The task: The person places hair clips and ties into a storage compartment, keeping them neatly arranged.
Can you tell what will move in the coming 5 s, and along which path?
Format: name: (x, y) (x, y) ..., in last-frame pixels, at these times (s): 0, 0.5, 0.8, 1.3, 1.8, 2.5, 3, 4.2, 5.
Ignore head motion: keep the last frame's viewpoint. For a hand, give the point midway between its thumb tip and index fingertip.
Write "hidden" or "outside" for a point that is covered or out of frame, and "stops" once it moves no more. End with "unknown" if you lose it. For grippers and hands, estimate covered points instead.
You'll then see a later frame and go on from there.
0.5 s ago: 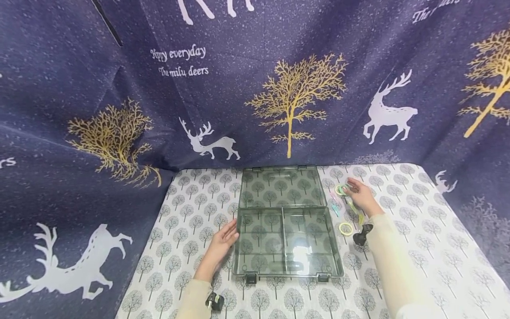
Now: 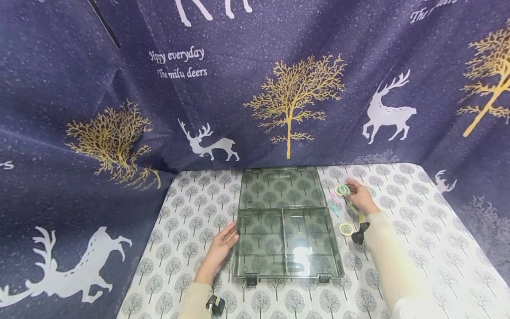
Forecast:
green hair tie: (343, 190) (343, 190) (343, 190) (343, 190) (338, 186) (307, 184) (279, 192) (247, 218) (247, 222)
right hand: (346, 189) (343, 189) (343, 189) (347, 188) (342, 184) (312, 181) (283, 190) (249, 217) (249, 221)

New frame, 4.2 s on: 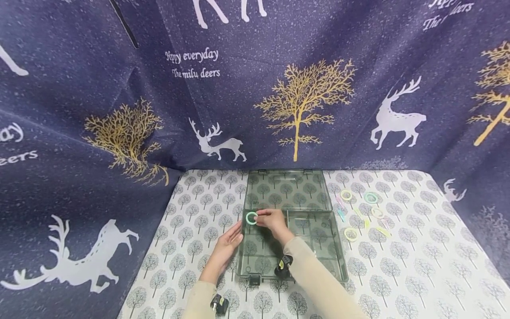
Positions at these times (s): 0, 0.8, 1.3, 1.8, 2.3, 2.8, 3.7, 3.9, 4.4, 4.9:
right hand: (254, 218) (254, 221) (255, 216) (276, 193) (321, 182) (345, 201) (353, 230) (353, 232) (353, 232) (355, 227)

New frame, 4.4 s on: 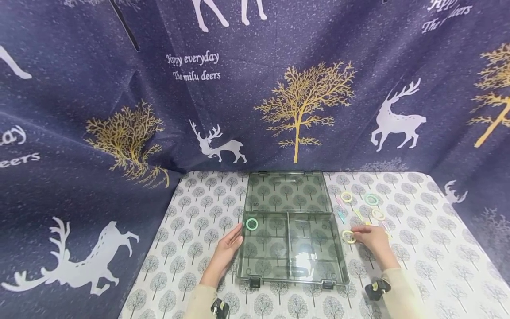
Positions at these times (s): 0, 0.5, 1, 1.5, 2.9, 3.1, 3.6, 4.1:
yellow hair tie: (348, 237) (352, 230) (346, 217) (322, 208) (258, 217) (257, 221) stops
right hand: (354, 234) (356, 229) (351, 214) (328, 204) (262, 216) (260, 220) stops

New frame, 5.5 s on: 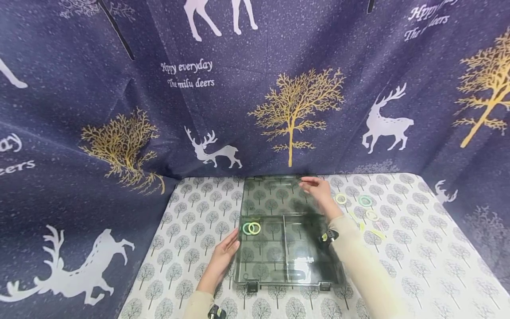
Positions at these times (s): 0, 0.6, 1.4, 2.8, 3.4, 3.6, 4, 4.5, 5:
yellow hair tie: (340, 198) (340, 198) (340, 200) (336, 192) (320, 186) (308, 187) (287, 196) (265, 212) (257, 221)
right hand: (301, 182) (335, 177) (342, 198) (340, 192) (326, 185) (312, 187) (290, 197) (268, 212) (260, 221)

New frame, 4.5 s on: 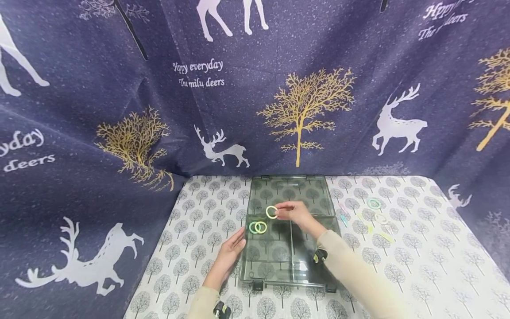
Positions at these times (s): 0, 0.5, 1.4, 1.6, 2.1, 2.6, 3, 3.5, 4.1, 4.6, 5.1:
yellow hair tie: (272, 212) (264, 220) (264, 226) stops
right hand: (275, 212) (267, 220) (267, 226) (267, 226) (268, 225) (284, 208) (315, 193) (354, 186) (379, 193) (377, 203) (375, 206)

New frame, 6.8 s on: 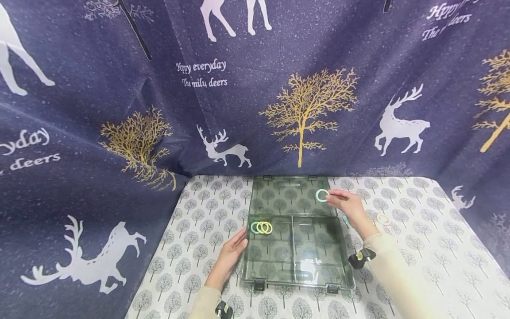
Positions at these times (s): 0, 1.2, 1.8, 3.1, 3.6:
mint green hair tie: (322, 195) (266, 225) (257, 235) (255, 241) (255, 241)
right hand: (328, 195) (270, 226) (260, 236) (261, 239) (272, 224)

